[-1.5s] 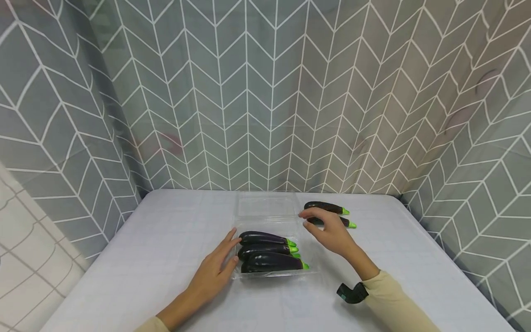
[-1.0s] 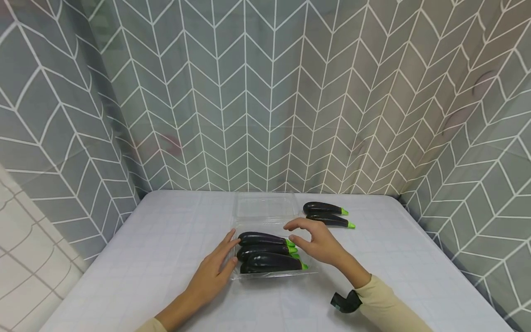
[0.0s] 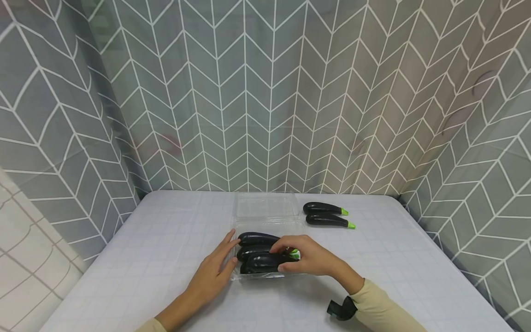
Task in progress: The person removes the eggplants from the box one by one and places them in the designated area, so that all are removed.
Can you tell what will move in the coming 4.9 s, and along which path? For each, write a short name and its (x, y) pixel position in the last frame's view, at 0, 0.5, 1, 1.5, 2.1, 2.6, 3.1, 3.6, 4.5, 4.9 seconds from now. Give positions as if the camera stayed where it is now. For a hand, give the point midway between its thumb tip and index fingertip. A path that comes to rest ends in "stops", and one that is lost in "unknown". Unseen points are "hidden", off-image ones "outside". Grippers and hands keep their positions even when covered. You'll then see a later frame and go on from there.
dark purple eggplant with green stem: (274, 261) (273, 256) (273, 255) (273, 249) (276, 245) (281, 238) (292, 233) (301, 228) (319, 217) (322, 217)
right hand: (272, 263) (271, 253) (270, 257) (271, 251) (273, 249) (279, 243) (291, 237) (300, 231) (319, 222) (323, 221)

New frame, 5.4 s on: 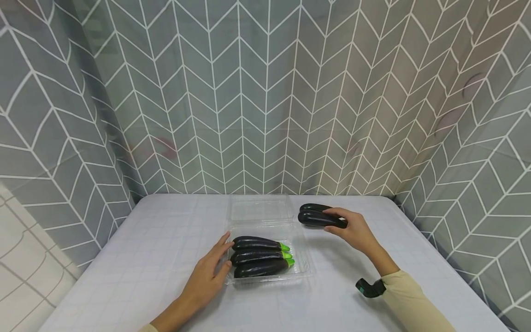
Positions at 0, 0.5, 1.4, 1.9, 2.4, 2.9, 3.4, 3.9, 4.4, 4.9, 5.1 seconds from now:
dark purple eggplant with green stem: (323, 219) (324, 220) (326, 225) (327, 228) stops

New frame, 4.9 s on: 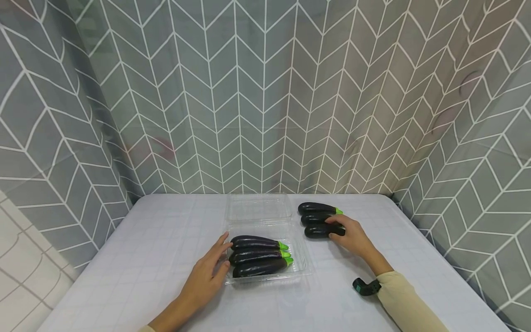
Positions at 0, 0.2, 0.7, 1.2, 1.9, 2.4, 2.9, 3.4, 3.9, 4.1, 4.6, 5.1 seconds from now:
right hand: (329, 230) (328, 231) (328, 232) (328, 227) (310, 221) (290, 228) (276, 236) (265, 240) (264, 248) (264, 246) (268, 240) (263, 240)

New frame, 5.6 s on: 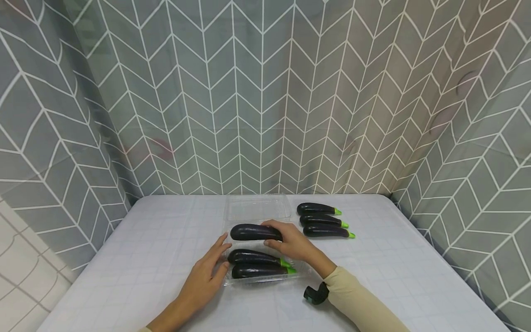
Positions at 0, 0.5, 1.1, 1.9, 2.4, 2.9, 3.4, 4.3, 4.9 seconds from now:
dark purple eggplant with green stem: (258, 232) (260, 230) (261, 226) (269, 221) (281, 222) (290, 223) (295, 225) (309, 227) (316, 228)
right hand: (260, 236) (261, 233) (263, 229) (272, 225) (283, 226) (294, 226) (299, 229) (312, 230) (319, 232)

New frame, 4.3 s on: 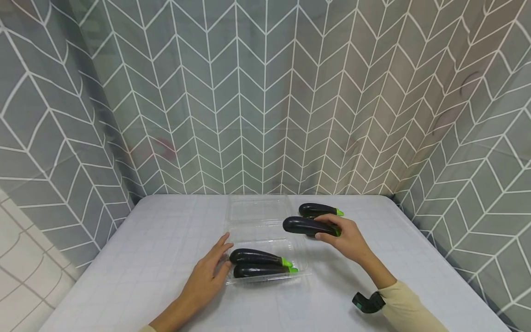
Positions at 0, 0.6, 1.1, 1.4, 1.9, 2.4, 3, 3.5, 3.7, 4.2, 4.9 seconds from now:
dark purple eggplant with green stem: (311, 227) (318, 228) (324, 227) (325, 227) (331, 229) (332, 231) (330, 239) stops
right hand: (314, 231) (321, 232) (328, 231) (330, 230) (337, 231) (338, 235) (336, 241) (338, 243) stops

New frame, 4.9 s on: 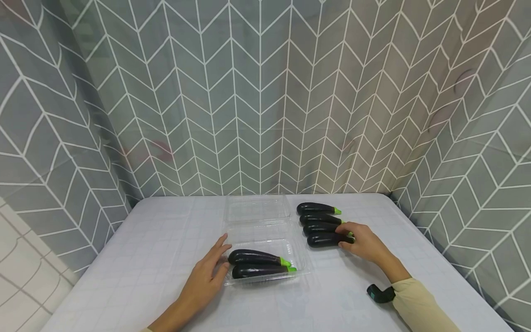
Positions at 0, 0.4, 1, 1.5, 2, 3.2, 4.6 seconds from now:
right hand: (338, 241) (337, 242) (335, 242) (323, 231) (306, 229) (268, 250) (262, 251)

